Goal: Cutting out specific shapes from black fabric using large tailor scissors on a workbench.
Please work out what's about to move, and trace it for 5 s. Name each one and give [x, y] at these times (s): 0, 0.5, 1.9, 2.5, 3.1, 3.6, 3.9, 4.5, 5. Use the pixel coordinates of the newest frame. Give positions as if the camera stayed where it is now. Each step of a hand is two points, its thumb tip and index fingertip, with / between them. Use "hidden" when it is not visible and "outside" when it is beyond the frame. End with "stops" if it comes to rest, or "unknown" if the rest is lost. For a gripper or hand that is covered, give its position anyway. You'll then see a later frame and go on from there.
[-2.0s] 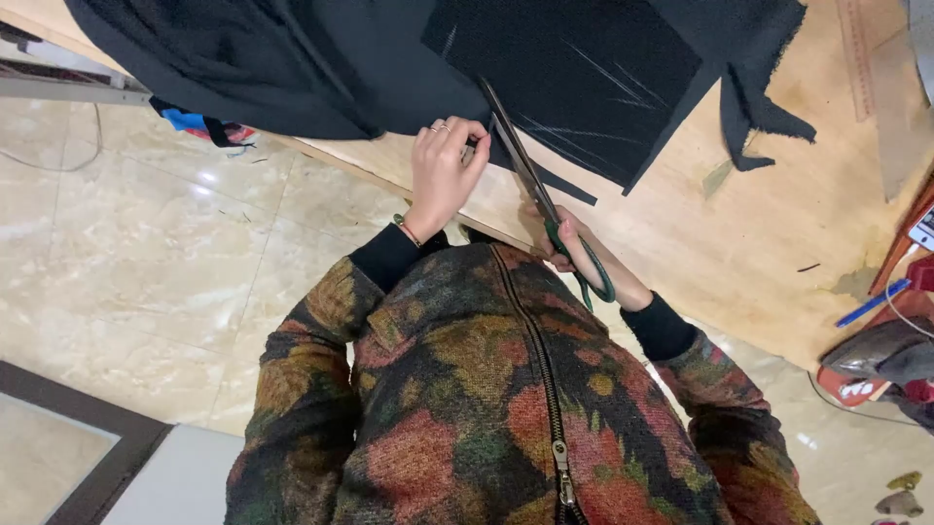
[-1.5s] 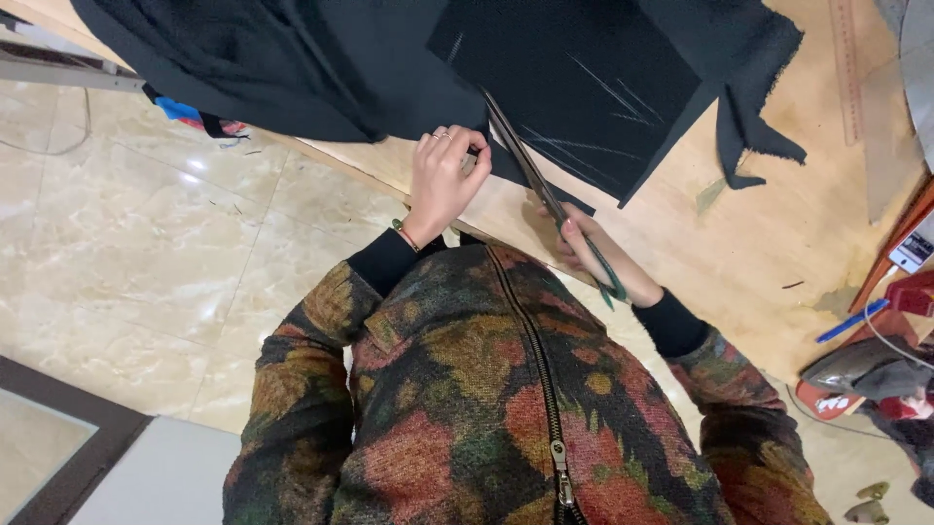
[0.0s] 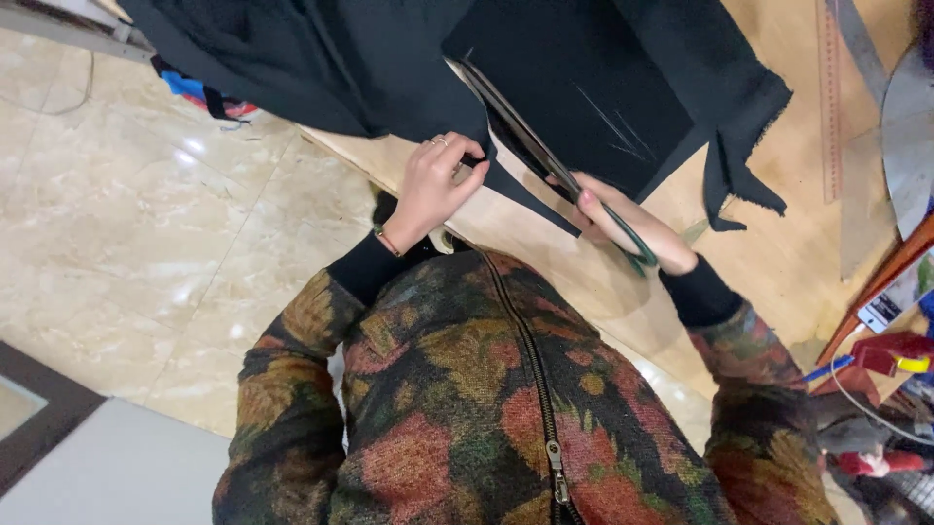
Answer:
large green-handled tailor scissors: [566, 181] [462, 231] [366, 265] [341, 185] [348, 148] [369, 123] [370, 129] [352, 177] [372, 121]
large crumpled black fabric: [314, 55] outside outside outside outside outside outside outside outside
left hand: [484, 162]/[480, 159] [385, 146]/[393, 109] [372, 99]/[376, 93] [364, 95]/[368, 94] [358, 78]/[360, 78] [350, 72]/[352, 71] [349, 71]/[349, 68] [333, 19]/[329, 18] [329, 23]/[323, 17]
right hand: [580, 188]/[547, 186] [485, 250]/[438, 242] [360, 274]/[354, 265] [332, 185]/[345, 165] [337, 155]/[325, 144] [364, 132]/[352, 119] [368, 134]/[351, 123] [354, 196]/[338, 173] [373, 127]/[357, 120]

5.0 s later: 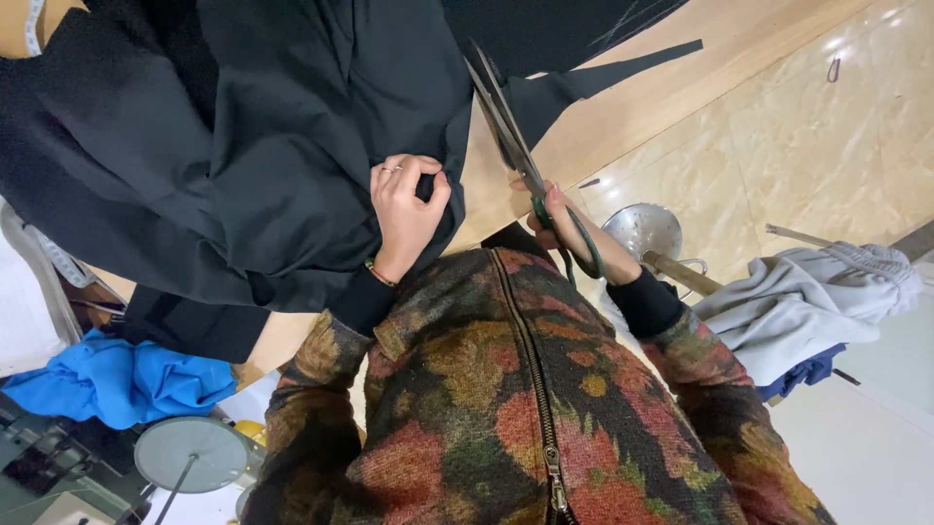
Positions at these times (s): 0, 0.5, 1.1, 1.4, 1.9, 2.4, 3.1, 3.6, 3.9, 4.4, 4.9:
large green-handled tailor scissors: [534, 178] [533, 179] [534, 174] [523, 157] [520, 156] [501, 124] [480, 77] [545, 143] [569, 219] [572, 258] [580, 230]
large crumpled black fabric: [245, 153] [241, 157] [244, 148] [244, 149] [244, 150] [243, 147] [248, 149] [220, 149] [212, 154] [221, 153] [211, 142]
small tapered black fabric scrap: [559, 89] [559, 89] [559, 89] [559, 89] [559, 89] [559, 89] [559, 89] [559, 89] [559, 89] [515, 111] [479, 119]
left hand: [437, 174]/[435, 177] [437, 173]/[435, 173] [443, 171]/[441, 174] [442, 172]/[441, 176] [441, 173]/[441, 176] [442, 176]/[440, 176] [437, 175]/[437, 183] [331, 151]/[325, 147] [341, 138]/[328, 128] [468, 166]/[446, 159] [405, 105]/[372, 71]
right hand: [552, 181]/[516, 189] [548, 183]/[514, 192] [547, 177]/[523, 202] [536, 157]/[510, 175] [531, 157]/[508, 181] [509, 118]/[480, 147] [489, 68]/[472, 114] [567, 154]/[526, 166] [588, 234]/[554, 240] [593, 261]/[545, 253] [611, 236]/[552, 223]

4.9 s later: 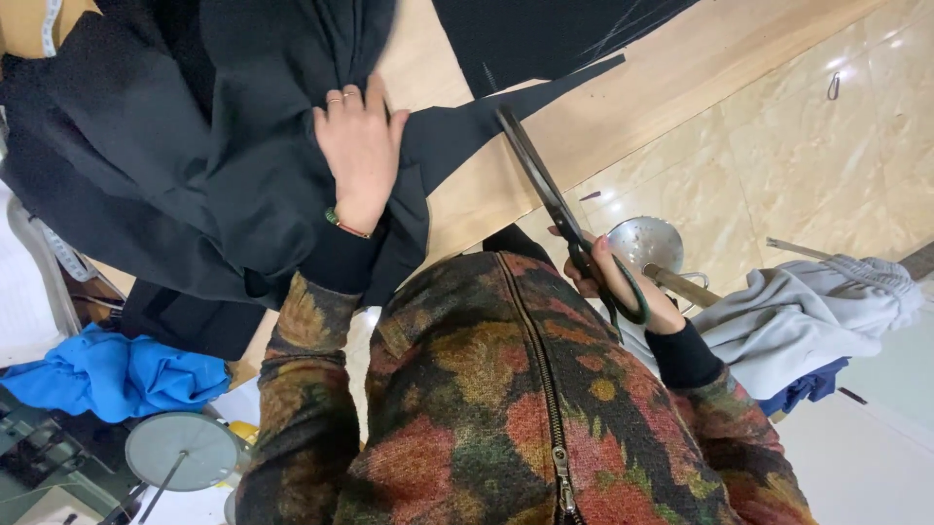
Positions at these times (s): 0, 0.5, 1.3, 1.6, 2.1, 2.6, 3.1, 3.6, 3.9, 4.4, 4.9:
large green-handled tailor scissors: [572, 233] [572, 226] [733, 57] outside outside outside outside outside outside outside outside
large crumpled black fabric: [216, 146] [309, 221] stops
chalk-marked black fabric pattern piece: [547, 32] [547, 32] [547, 32] [547, 32] [547, 32] outside stops
left hand: [404, 113]/[372, 79] [466, 143]/[450, 95] [567, 98]/[549, 33] [689, 37]/outside outside outside outside outside outside outside outside
right hand: [601, 239]/[546, 228] [603, 232]/[544, 219] [790, 32]/[703, 126] outside/[832, 29] outside outside outside outside outside outside outside

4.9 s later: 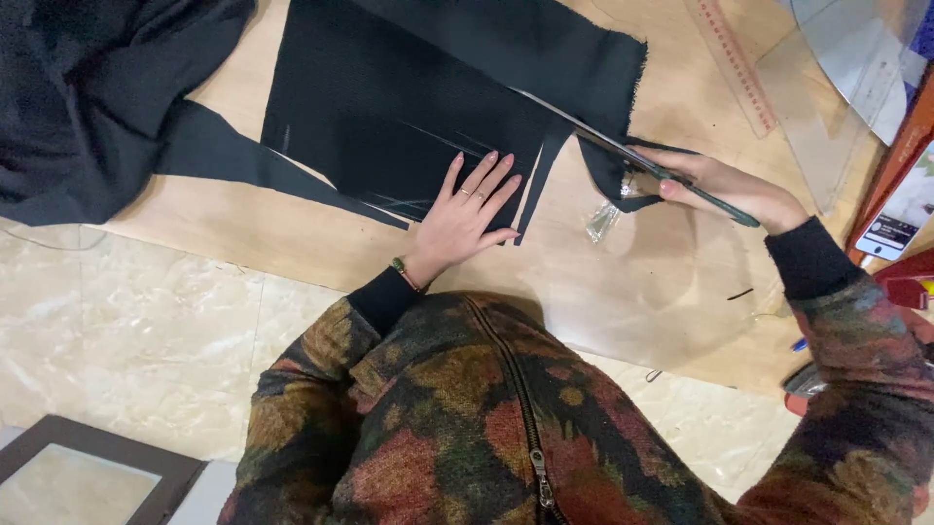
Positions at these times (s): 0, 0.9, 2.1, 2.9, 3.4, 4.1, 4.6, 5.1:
large green-handled tailor scissors: [649, 166] [614, 153] [565, 116] [533, 100] [483, 70] [453, 52] [461, 56] [628, 229]
left hand: [521, 235]/[520, 174] [546, 258]/[561, 240] [469, 227]/[466, 203] [461, 227]/[458, 200] [460, 227]/[457, 201] [456, 229]/[454, 202] [455, 228]/[451, 201] [391, 188]/[387, 161]
right hand: [656, 184]/[627, 148] [607, 168]/[581, 137] [551, 123]/[547, 124] [513, 106]/[519, 100] [466, 81]/[484, 78] [425, 61]/[457, 53] [447, 76]/[459, 63] [619, 260]/[606, 240]

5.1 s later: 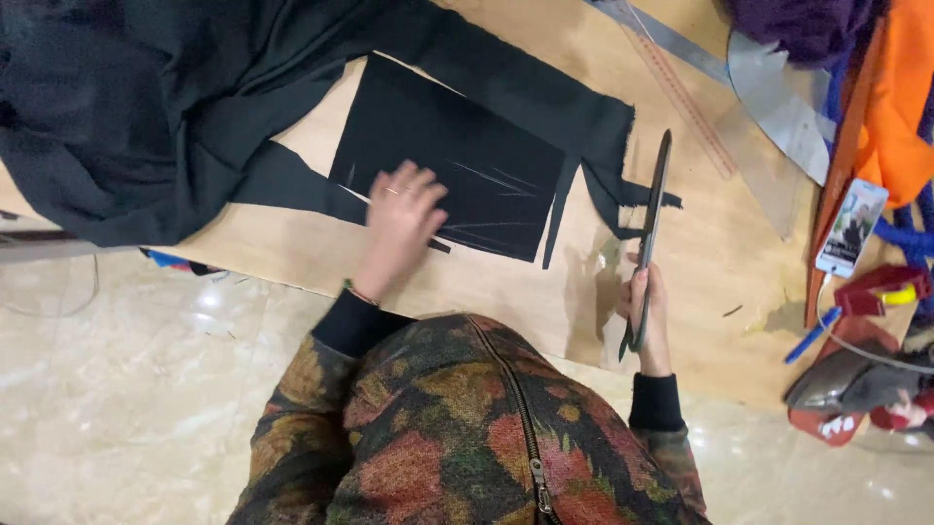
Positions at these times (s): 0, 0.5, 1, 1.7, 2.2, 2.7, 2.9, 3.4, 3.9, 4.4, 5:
large green-handled tailor scissors: [647, 245] [429, 200] [356, 158] [340, 76] [361, 94] [417, 307] [407, 323] [468, 301] [654, 276] [650, 255] [652, 251]
large crumpled black fabric: [153, 102] [92, 81] [112, 60] [112, 60] [112, 60] [64, 81] [75, 85] [87, 40] stops
small tapered black fabric scrap: [299, 187] [299, 187] [299, 187] [299, 187] [299, 187] [299, 187] [299, 187] [321, 187] [446, 127] [569, 67] hidden
long jagged black fabric scrap: [547, 99] [547, 99] [547, 99] [547, 99] [547, 99] [547, 99] [547, 99] [547, 99] [547, 99] [508, 75] [336, 36]
left hand: [447, 212]/[445, 189] [330, 45]/[318, 4] [303, 17]/outside [299, 17]/outside [296, 17]/outside [251, 84]/[264, 71] [234, 103]/[220, 68] [318, 215]/[275, 150] [360, 91]/[348, 91] [574, 177]/[597, 93] [288, 43]/[266, 21]
right hand: [644, 271]/[627, 258] [457, 202]/[409, 202] [364, 145]/[340, 151] [331, 68]/[318, 71] [371, 77]/[340, 98] [415, 321]/[398, 315] [390, 332]/[387, 306] [475, 321]/[441, 329] [618, 281]/[664, 285] [623, 261]/[669, 262] [612, 260]/[661, 251]

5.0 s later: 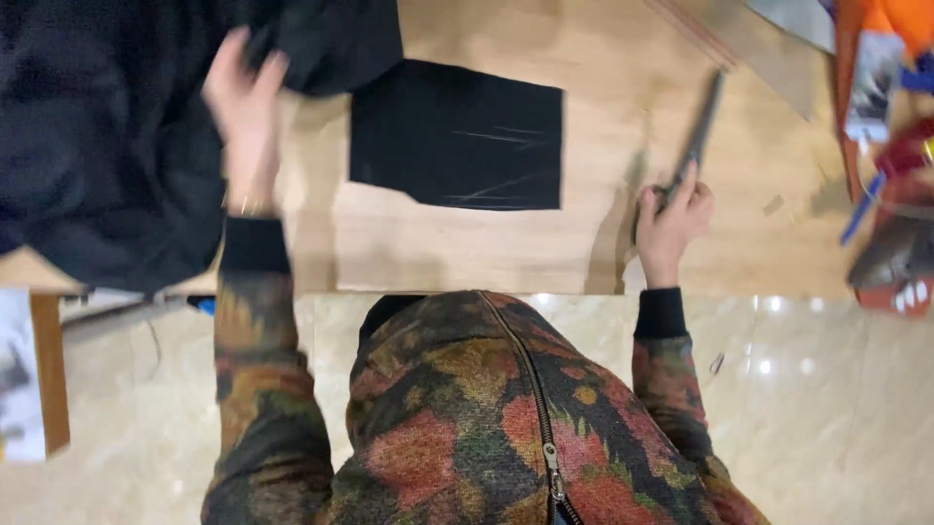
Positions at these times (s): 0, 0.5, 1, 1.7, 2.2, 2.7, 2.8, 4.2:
large green-handled tailor scissors: [683, 168] [698, 189] stops
long jagged black fabric scrap: [321, 44] [183, 338] hidden hidden hidden hidden hidden hidden
left hand: [280, 62]/[255, 46] [116, 337]/[100, 341] outside [309, 209]/[272, 154] [455, 310]/[482, 233] [419, 180]/[407, 146] [416, 176]/[402, 144] [426, 140]/[414, 142]
right hand: [645, 187]/[693, 162] [485, 147]/[503, 103] [484, 147]/[501, 98] [507, 182]/[531, 133] [501, 192]/[520, 148] [570, 194]/[597, 171] [571, 197]/[595, 177] [460, 214]/[462, 201]

